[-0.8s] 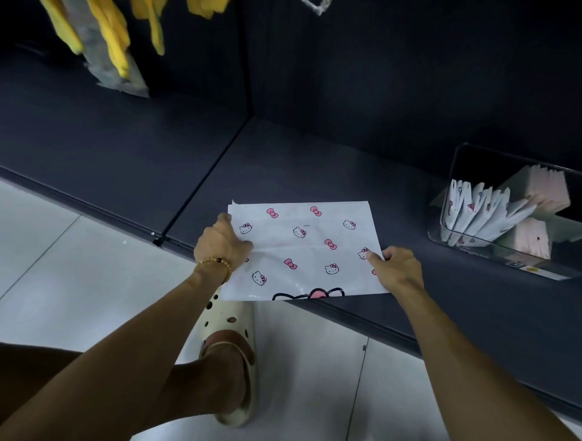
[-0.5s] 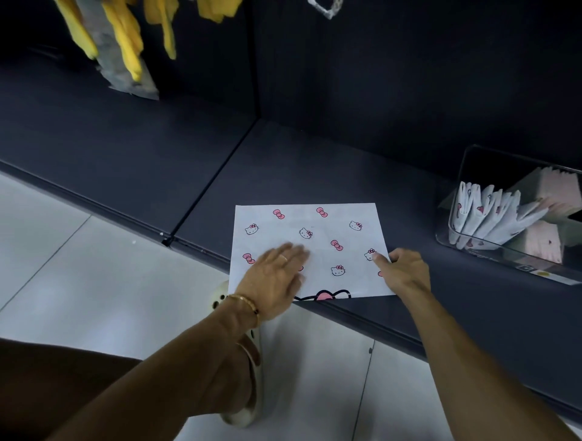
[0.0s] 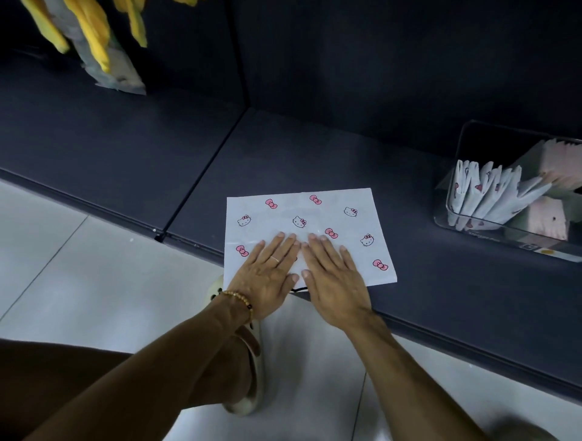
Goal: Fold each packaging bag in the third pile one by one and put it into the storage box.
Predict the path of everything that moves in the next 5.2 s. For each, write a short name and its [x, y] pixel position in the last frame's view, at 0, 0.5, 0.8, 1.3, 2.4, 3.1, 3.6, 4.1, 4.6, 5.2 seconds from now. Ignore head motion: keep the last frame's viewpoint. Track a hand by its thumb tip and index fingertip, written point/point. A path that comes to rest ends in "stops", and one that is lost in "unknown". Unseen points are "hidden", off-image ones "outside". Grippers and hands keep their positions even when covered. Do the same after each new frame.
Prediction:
white Hello Kitty packaging bag: [306, 238] [305, 241] [303, 234] [319, 245] [317, 236] [323, 244] [326, 256] [341, 241] [339, 249] [355, 264]
left hand: [294, 271]/[297, 239] [274, 296]/[291, 256] [270, 271]/[289, 248] [257, 223]/[251, 228] [287, 239]/[291, 209] [289, 248]/[288, 214] [275, 299]/[291, 270] [328, 264]/[324, 264] [320, 254]/[312, 267] [340, 263]/[346, 236]
right hand: [307, 272]/[308, 244] [357, 269]/[365, 236] [337, 287]/[334, 256] [382, 243]/[382, 249] [371, 237]/[381, 221] [383, 250]/[396, 225] [339, 294]/[338, 266] [355, 262]/[356, 277] [367, 251]/[365, 262] [381, 277]/[389, 254]

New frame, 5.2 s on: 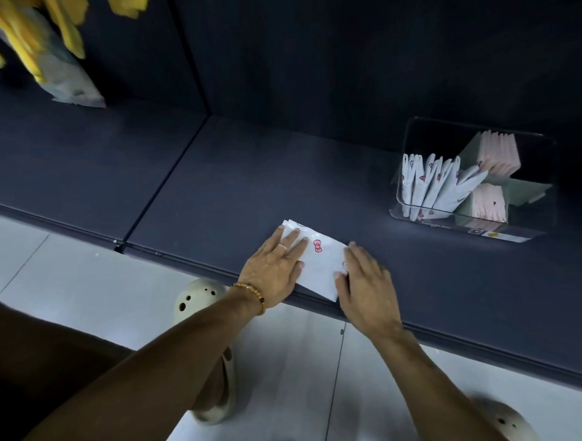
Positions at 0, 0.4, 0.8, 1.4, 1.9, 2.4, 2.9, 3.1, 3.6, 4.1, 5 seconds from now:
white Hello Kitty packaging bag: [316, 259] [300, 254] [316, 261] [308, 289] [303, 271] [302, 264] [310, 265] [311, 266] [302, 265] [306, 269] [527, 211]
left hand: [300, 260]/[306, 233] [330, 268]/[349, 240] [299, 254]/[300, 221] [308, 294]/[306, 275] [288, 295]/[293, 282] [281, 260]/[278, 232] [301, 265]/[304, 241] [310, 265]/[316, 246] [259, 262]/[265, 235] [292, 260]/[290, 248] [469, 195]/[467, 167]
right hand: [340, 270]/[348, 247] [337, 279]/[348, 247] [335, 279]/[346, 249] [326, 330]/[317, 282] [326, 292]/[321, 281] [319, 251]/[327, 261] [324, 263]/[325, 241] [324, 263]/[326, 241] [324, 264]/[327, 240] [327, 263]/[327, 241] [563, 222]/[553, 213]

